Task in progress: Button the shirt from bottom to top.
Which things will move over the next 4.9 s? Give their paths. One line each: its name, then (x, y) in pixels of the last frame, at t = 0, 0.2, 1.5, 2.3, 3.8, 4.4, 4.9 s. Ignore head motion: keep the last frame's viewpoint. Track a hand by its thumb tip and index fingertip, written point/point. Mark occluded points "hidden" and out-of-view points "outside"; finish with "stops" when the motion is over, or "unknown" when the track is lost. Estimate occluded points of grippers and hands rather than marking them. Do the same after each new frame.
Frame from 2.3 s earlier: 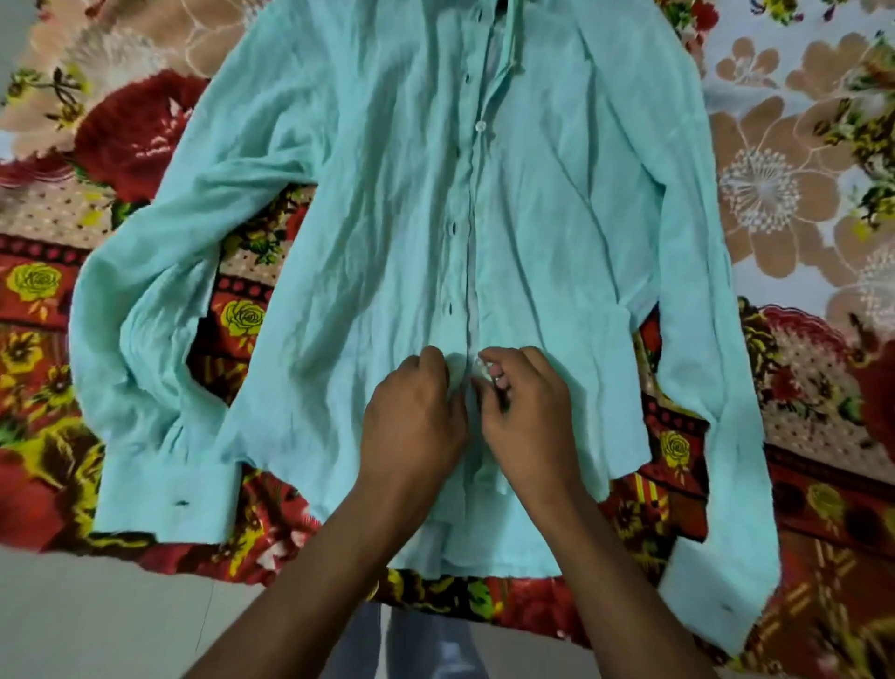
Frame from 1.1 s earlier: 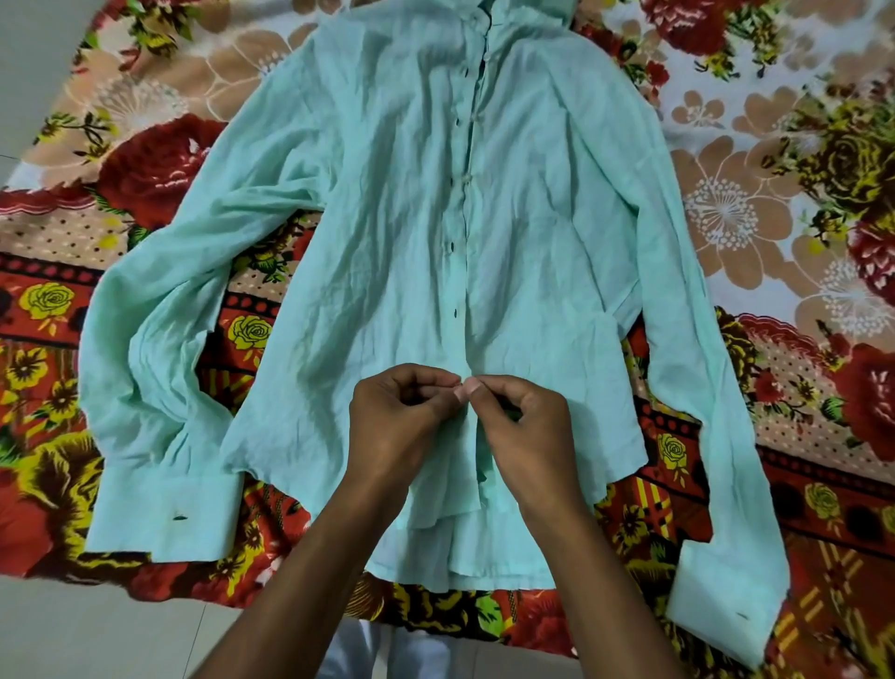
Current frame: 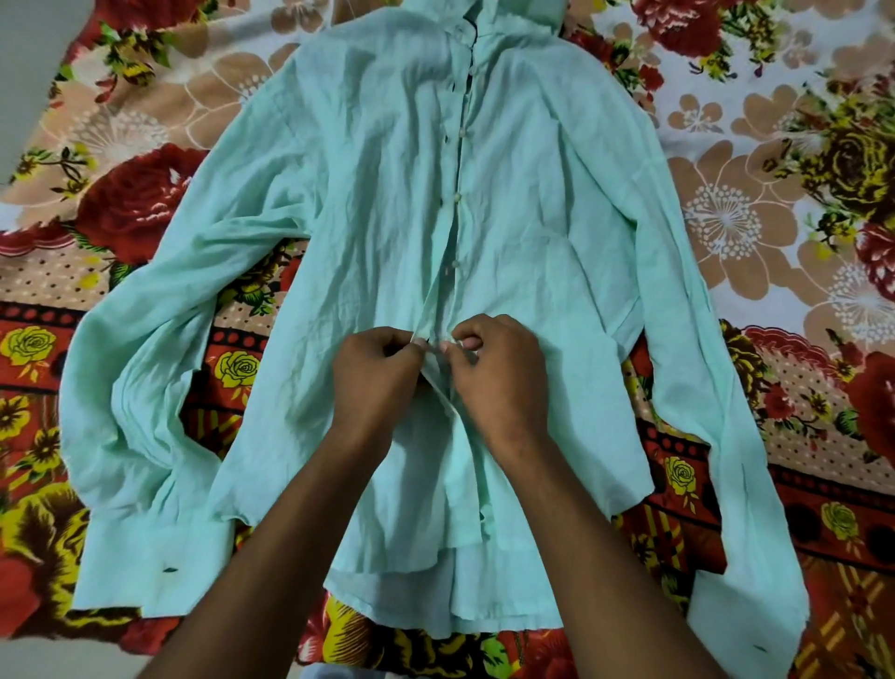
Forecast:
left hand: (418, 342)/(428, 357) (431, 339)/(440, 348) (442, 343)/(445, 349) (431, 255)/(434, 265) (452, 199)/(432, 195) (429, 189)/(435, 190) (429, 194)/(437, 183)
right hand: (448, 340)/(454, 340) (458, 333)/(452, 336) (465, 332)/(478, 336) (459, 264)/(452, 269) (463, 192)/(460, 193) (453, 185)/(446, 199) (449, 183)/(443, 196)

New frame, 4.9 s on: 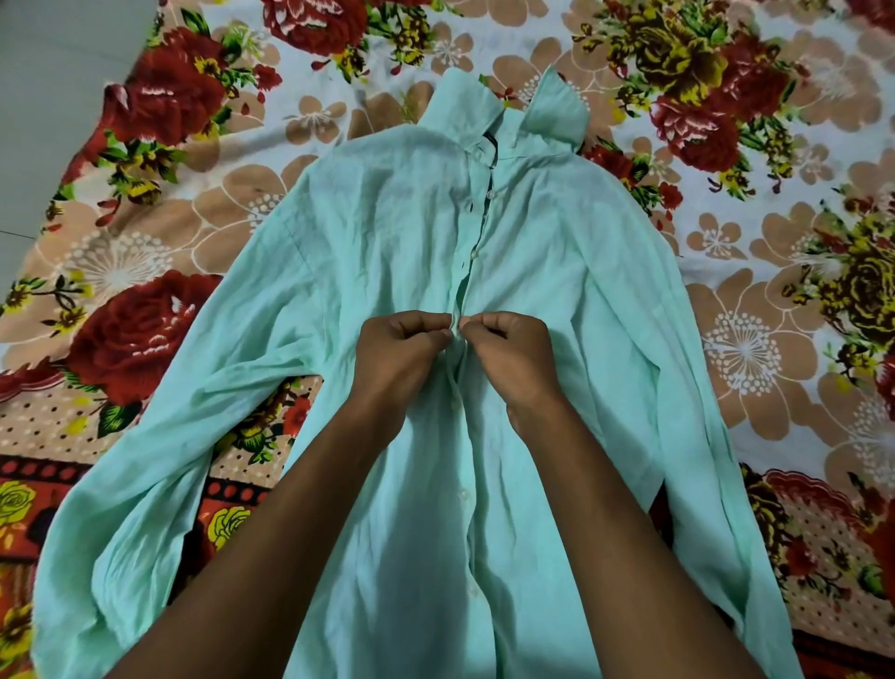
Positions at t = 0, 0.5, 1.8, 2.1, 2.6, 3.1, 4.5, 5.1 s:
left hand: (444, 335)/(453, 324) (458, 334)/(457, 335) (459, 259)/(458, 271) (457, 269)/(471, 264) (468, 265)/(467, 270) (474, 257)/(466, 268) (469, 197)/(480, 201) (477, 205)/(484, 206)
right hand: (465, 322)/(458, 334) (472, 315)/(463, 332) (474, 262)/(470, 270) (477, 260)/(474, 274) (482, 258)/(471, 271) (494, 255)/(496, 255) (483, 203)/(488, 209) (489, 206)/(490, 205)

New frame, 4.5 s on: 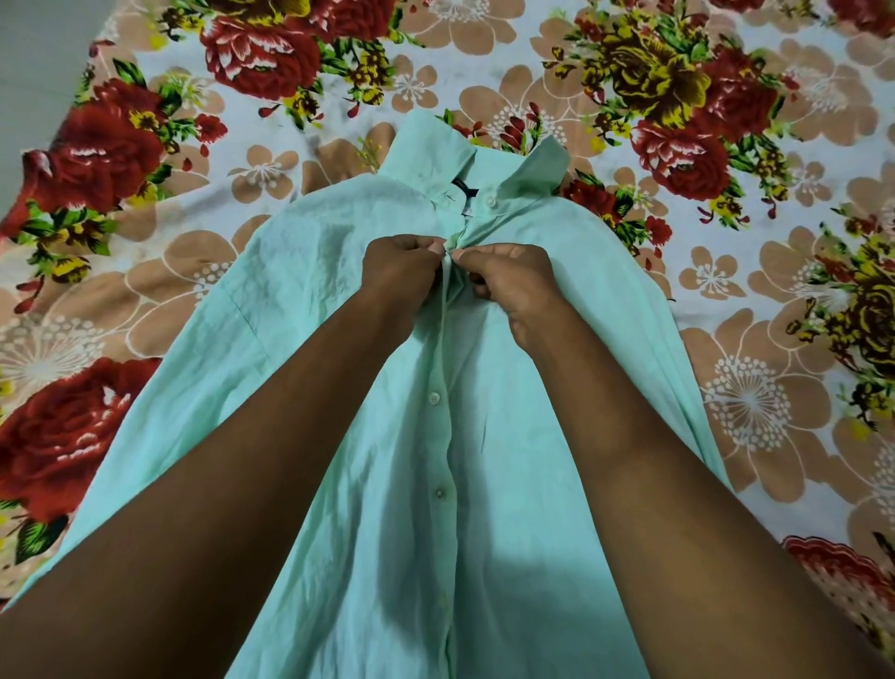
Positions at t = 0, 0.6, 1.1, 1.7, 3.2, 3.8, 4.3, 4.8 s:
left hand: (436, 250)/(448, 254) (445, 259)/(452, 260) (465, 267)/(445, 261) (452, 262)/(453, 269) (458, 204)/(443, 190) (448, 201)/(447, 194) (459, 206)/(462, 200) (470, 218)/(463, 210)
right hand: (450, 257)/(457, 262) (458, 259)/(459, 258) (463, 256)/(455, 266) (464, 255)/(458, 266) (468, 191)/(477, 198) (485, 189)/(480, 194) (481, 203)/(477, 203) (487, 215)/(478, 203)

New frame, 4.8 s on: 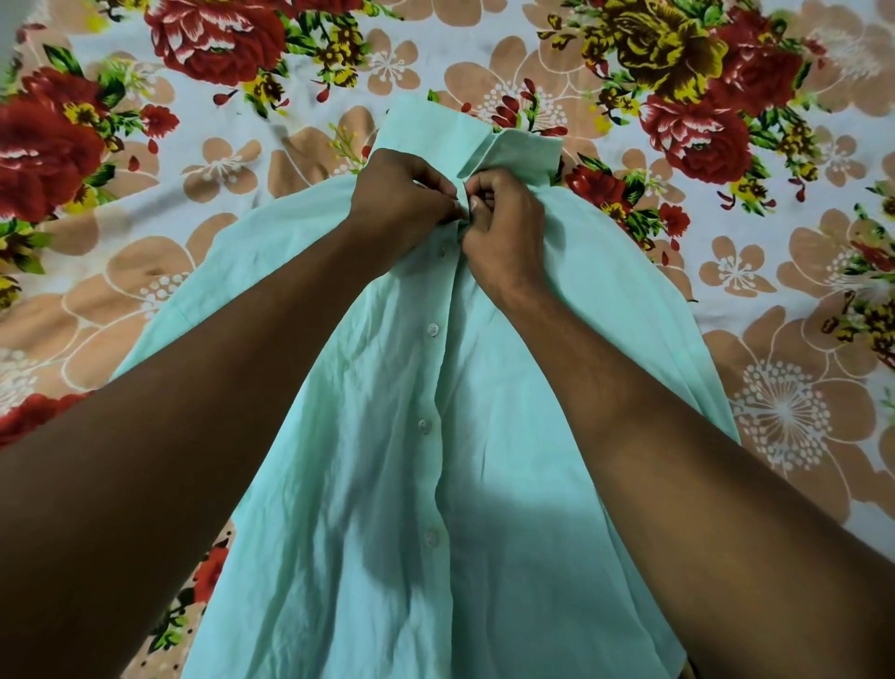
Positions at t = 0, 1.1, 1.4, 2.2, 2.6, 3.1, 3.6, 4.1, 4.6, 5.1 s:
mint green button-up shirt: (438, 536) (433, 533) (438, 523) (415, 572) (415, 572) (414, 584) (409, 590) (407, 599) (404, 602) (391, 635)
left hand: (460, 214)/(452, 204) (434, 194)/(438, 193) (379, 220)/(374, 220) outside outside outside outside outside outside outside
right hand: (479, 209)/(469, 196) (464, 201)/(505, 193) (472, 232)/(468, 214) outside outside outside outside outside outside outside

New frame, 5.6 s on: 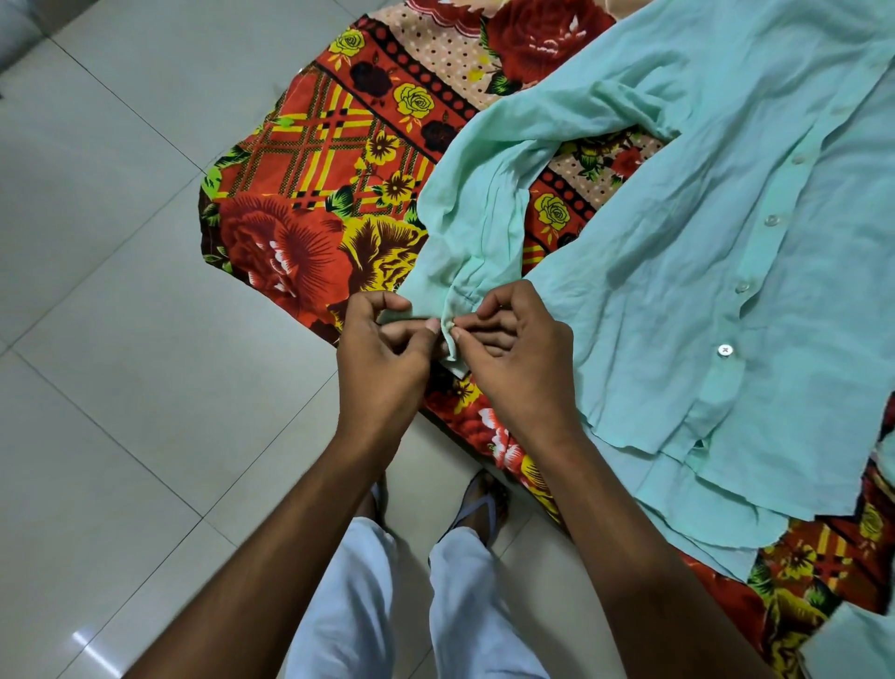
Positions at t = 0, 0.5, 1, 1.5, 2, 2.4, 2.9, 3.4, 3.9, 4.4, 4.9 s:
mint green button-up shirt: (772, 221) (771, 222) (772, 223) (763, 238) (763, 238) (763, 238) (742, 275) (767, 303) (765, 295) (779, 307) (784, 319)
left hand: (434, 324)/(405, 307) (441, 337)/(421, 309) (442, 342)/(428, 316) (511, 307)/(539, 292) (894, 540)/(871, 478) (851, 663)/(872, 628) (870, 650)/(873, 596) outside (870, 671)/(849, 672) outside outside
right hand: (457, 332)/(483, 317) (476, 346)/(512, 328) (457, 334)/(506, 318) (587, 316)/(600, 322) (860, 546)/(870, 509) outside/(875, 678) outside outside outside outside outside

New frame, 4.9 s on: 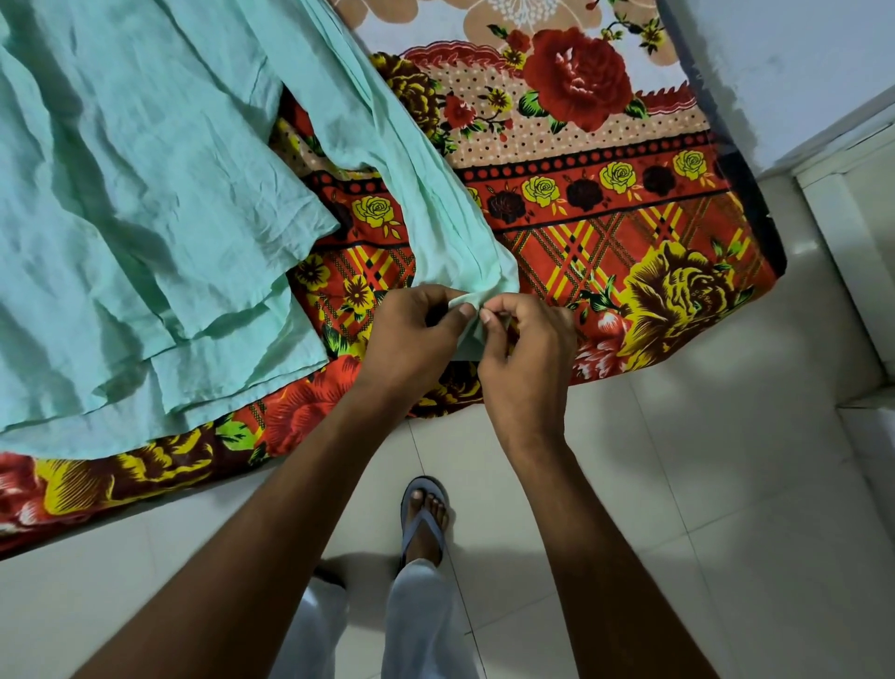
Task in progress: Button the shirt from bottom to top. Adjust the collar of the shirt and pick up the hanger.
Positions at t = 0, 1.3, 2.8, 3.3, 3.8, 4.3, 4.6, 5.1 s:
mint green button-up shirt: (84, 161) (105, 166) (63, 134) (40, 100) (40, 100) (64, 93) (57, 66) (68, 72)
left hand: (467, 305)/(476, 312) (461, 313)/(448, 282) (454, 287)/(462, 285) (195, 50)/(193, 22) outside outside outside outside
right hand: (488, 313)/(491, 305) (480, 313)/(500, 315) (516, 277)/(501, 272) (235, 69)/(222, 31) outside outside outside outside

